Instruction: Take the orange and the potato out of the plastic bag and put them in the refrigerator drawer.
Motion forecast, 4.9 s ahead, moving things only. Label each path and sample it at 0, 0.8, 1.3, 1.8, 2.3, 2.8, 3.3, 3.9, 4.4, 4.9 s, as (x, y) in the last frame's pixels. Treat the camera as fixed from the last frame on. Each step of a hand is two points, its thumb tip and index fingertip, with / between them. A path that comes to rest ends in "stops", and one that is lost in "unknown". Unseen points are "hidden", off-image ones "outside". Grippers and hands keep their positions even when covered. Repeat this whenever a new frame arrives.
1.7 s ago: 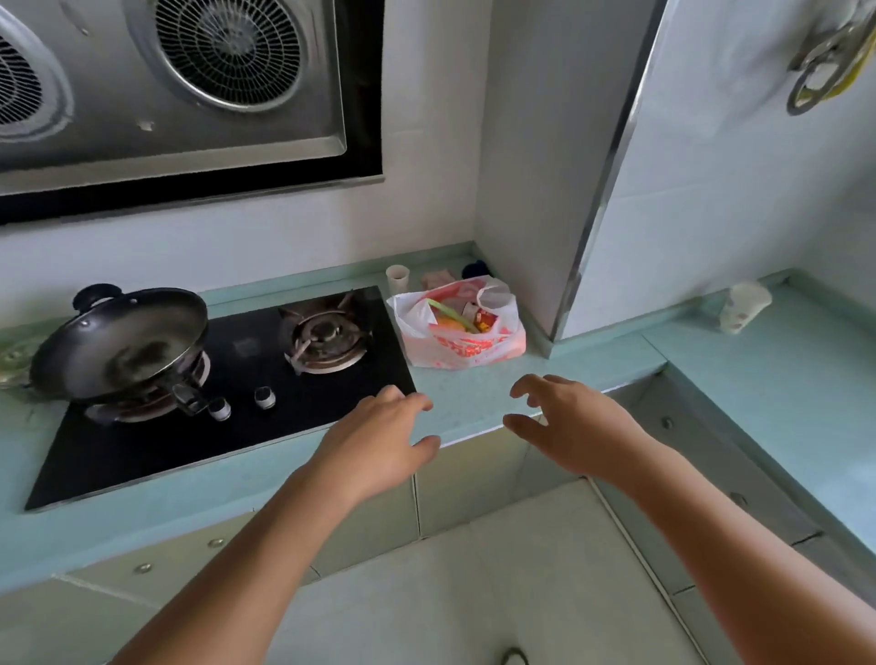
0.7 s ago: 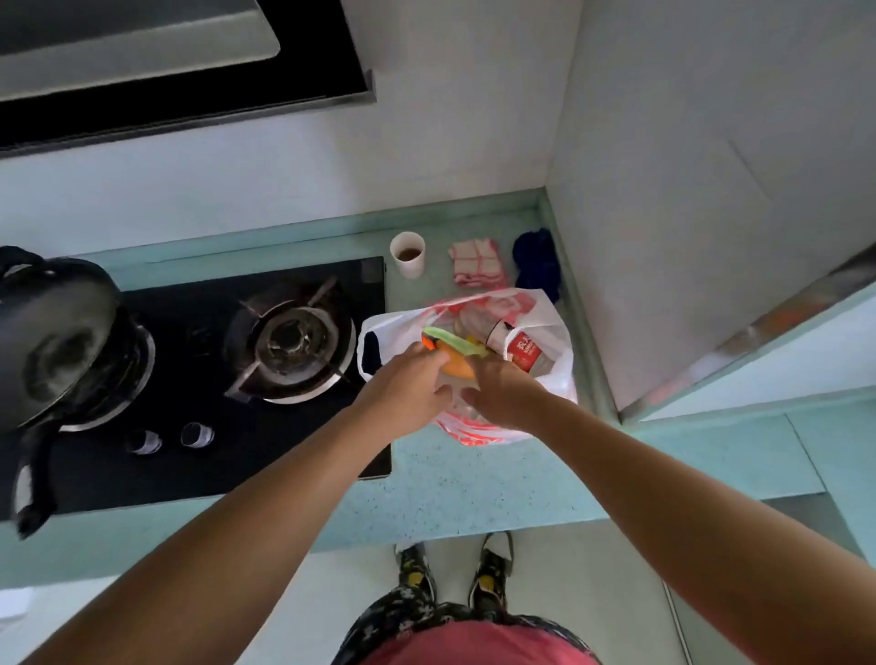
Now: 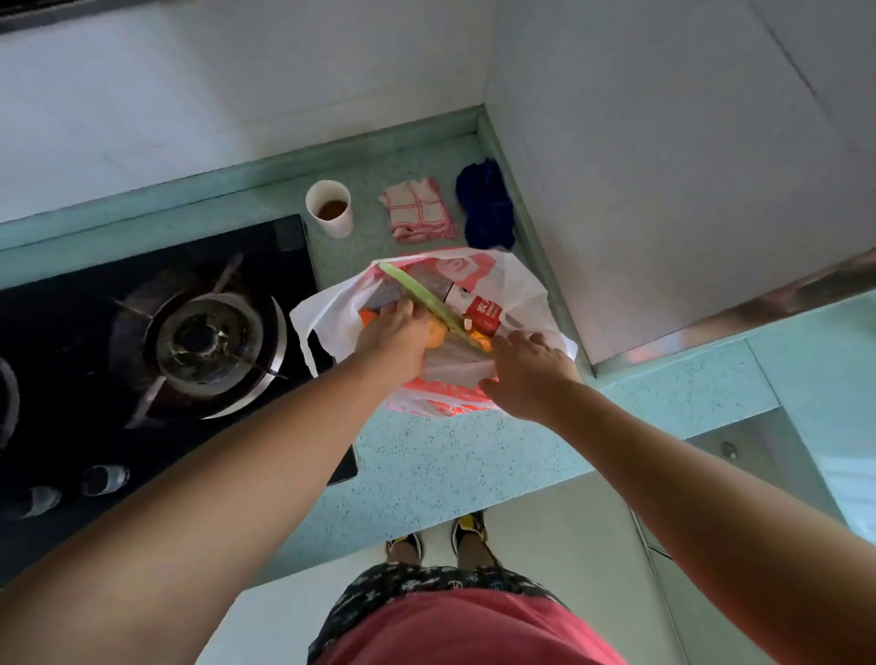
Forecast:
yellow potato: (430, 330) (413, 350) (389, 365) (383, 361) (315, 338) (221, 469) outside outside hidden hidden
orange: hidden hidden hidden (471, 366) (427, 326) (338, 397) outside outside hidden hidden
left hand: (415, 353)/(420, 313) (410, 381)/(410, 327) (389, 391)/(382, 334) (386, 390)/(376, 338) (353, 347)/(336, 315) (267, 471)/(225, 427) outside outside unknown
right hand: (482, 377)/(497, 350) (478, 353)/(481, 327) (477, 353)/(473, 326) (471, 385)/(469, 329) (388, 362)/(414, 292) (310, 434)/(315, 360) outside outside unknown

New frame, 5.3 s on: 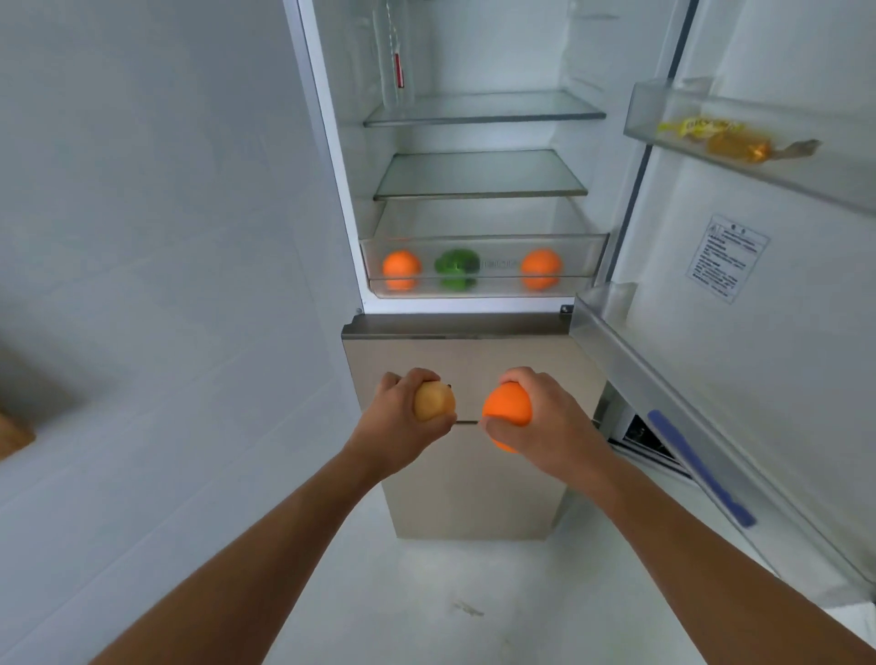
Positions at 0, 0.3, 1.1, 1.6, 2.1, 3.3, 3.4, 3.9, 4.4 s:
yellow potato: (434, 402) (443, 290) (435, 190) (434, 234) (432, 215) hidden hidden (400, 232) hidden
orange: (508, 409) (516, 312) (504, 199) (502, 201) (502, 234) (518, 229) (518, 229) (518, 229) hidden
left hand: (456, 413)/(438, 375) (463, 305)/(451, 274) (453, 212)/(452, 190) (429, 234)/(450, 223) (431, 220)/(447, 205) (458, 210)/(464, 189) (472, 217)/(479, 195) (612, 443)/(641, 403) unknown
right hand: (480, 421)/(498, 380) (491, 314)/(507, 282) (475, 196)/(495, 166) (476, 200)/(494, 172) (484, 233)/(492, 212) (502, 219)/(511, 192) (514, 232)/(523, 204) (647, 499)/(697, 463) unknown

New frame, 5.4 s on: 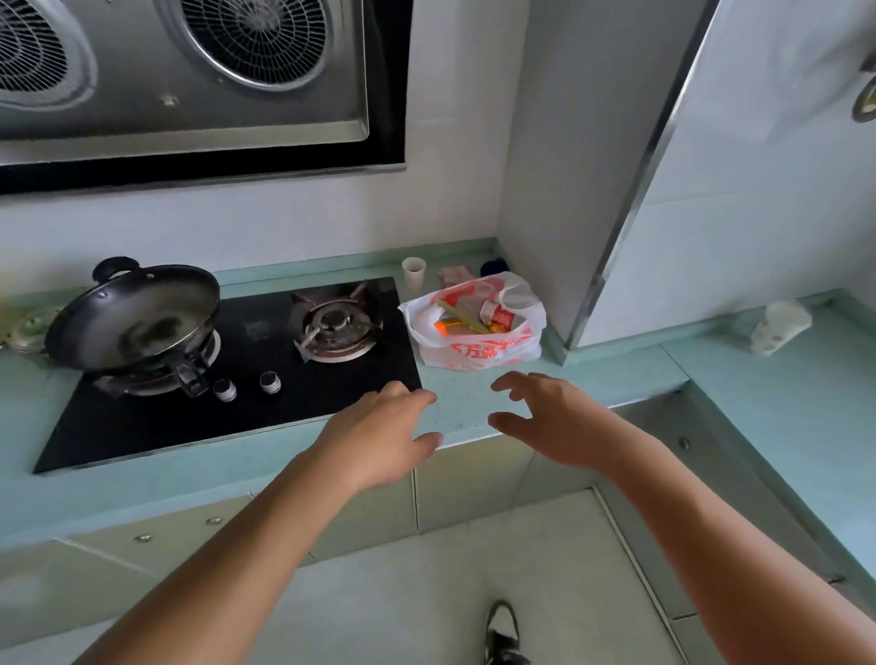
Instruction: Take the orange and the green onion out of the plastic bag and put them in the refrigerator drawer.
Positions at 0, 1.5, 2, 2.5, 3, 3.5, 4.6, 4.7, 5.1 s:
orange: (441, 328) hidden hidden (446, 291) (432, 303) (421, 286) (359, 461) (339, 523) outside
green onion stalk: (464, 317) (464, 317) (464, 317) (461, 315) (452, 323) (457, 276) (364, 374) (329, 413) outside
left hand: (442, 427)/(437, 385) (448, 330)/(458, 318) (444, 328)/(447, 319) (452, 304)/(450, 287) (438, 312)/(432, 294) (430, 294)/(426, 275) (377, 460)/(341, 437) (355, 517)/(312, 495) outside
right hand: (490, 415)/(494, 384) (493, 327)/(496, 321) (494, 321)/(498, 311) (484, 320)/(481, 311) (479, 331)/(474, 324) (471, 280)/(476, 280) (397, 375)/(415, 393) (370, 413)/(392, 431) outside

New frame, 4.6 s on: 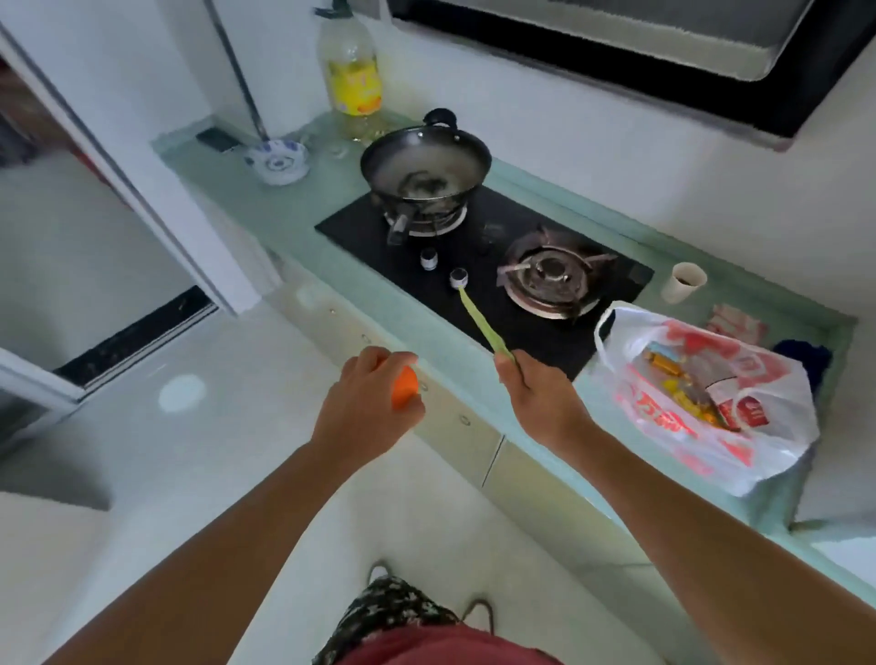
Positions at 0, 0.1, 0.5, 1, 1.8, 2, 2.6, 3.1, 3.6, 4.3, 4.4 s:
orange: (402, 387) (350, 406) outside outside outside outside outside outside outside outside outside
green onion stalk: (485, 326) (424, 330) (4, 482) outside outside outside hidden outside outside outside outside
left hand: (417, 401)/(413, 356) (358, 420)/(351, 374) outside outside outside outside unknown
right hand: (498, 351)/(507, 384) (438, 359)/(451, 392) (7, 524)/(68, 540) outside outside outside unknown

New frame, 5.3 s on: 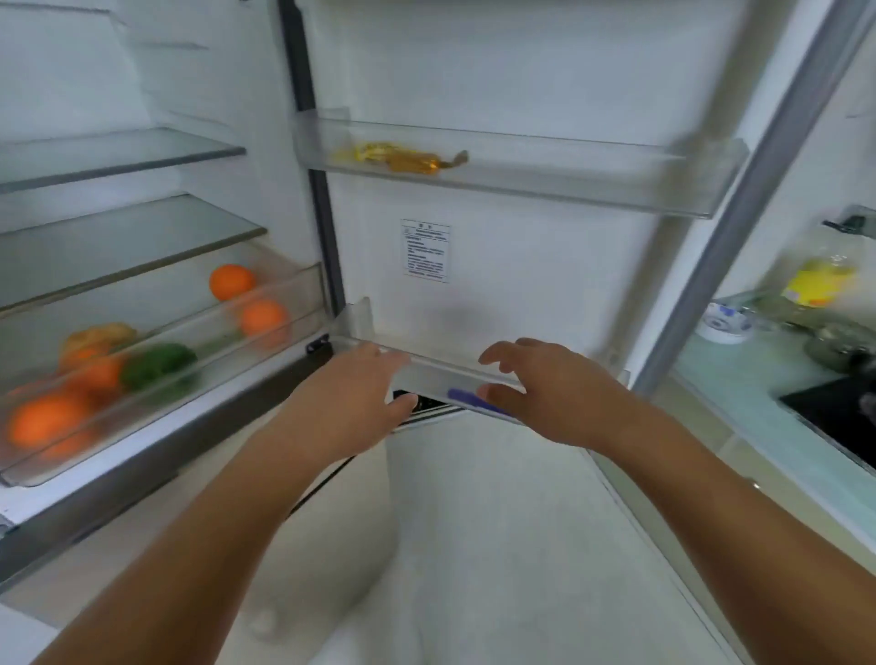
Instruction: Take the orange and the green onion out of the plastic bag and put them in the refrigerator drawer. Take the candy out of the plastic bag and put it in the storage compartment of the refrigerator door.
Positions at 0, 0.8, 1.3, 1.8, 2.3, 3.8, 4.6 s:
left hand: (418, 391)/(414, 353) outside outside outside outside outside outside
right hand: (478, 383)/(480, 357) outside outside outside outside outside outside

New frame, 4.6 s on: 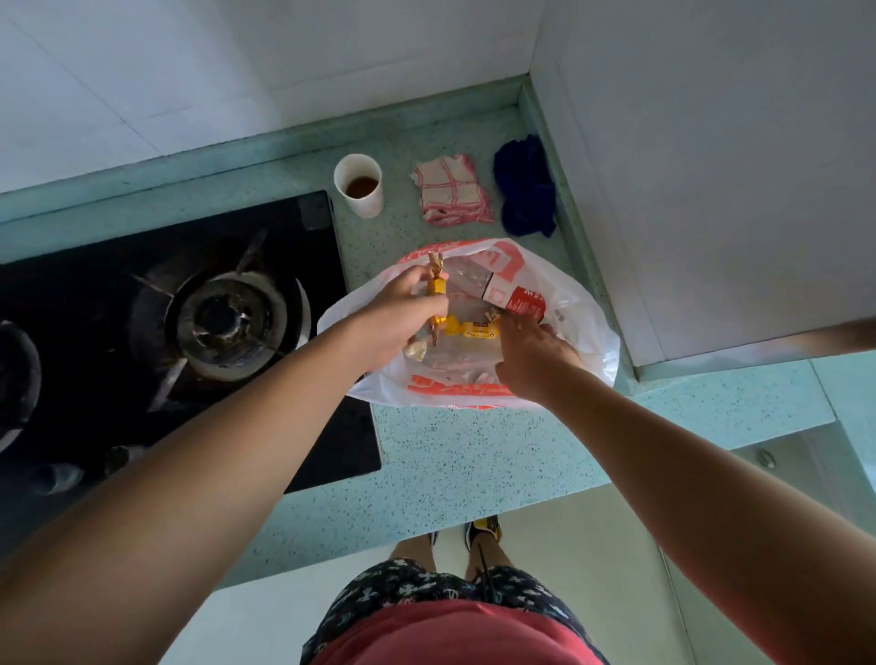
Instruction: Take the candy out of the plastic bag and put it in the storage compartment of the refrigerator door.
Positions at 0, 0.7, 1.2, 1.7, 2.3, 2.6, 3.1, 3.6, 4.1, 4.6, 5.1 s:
gold and blue wrapped candies: (435, 299) (392, 334) (380, 339) (353, 334) (238, 592) outside outside hidden hidden hidden hidden
yellow and gold wrapped candies: (472, 328) (448, 340) (500, 320) (504, 296) (337, 477) outside outside hidden hidden hidden hidden
left hand: (445, 306)/(453, 280) (402, 302)/(403, 302) (387, 311)/(402, 295) (357, 294)/(371, 269) (218, 569)/(217, 528) outside outside unknown
right hand: (509, 365)/(499, 313) (476, 355)/(467, 322) (500, 298)/(490, 305) (471, 256)/(475, 272) (269, 490)/(289, 477) outside unknown

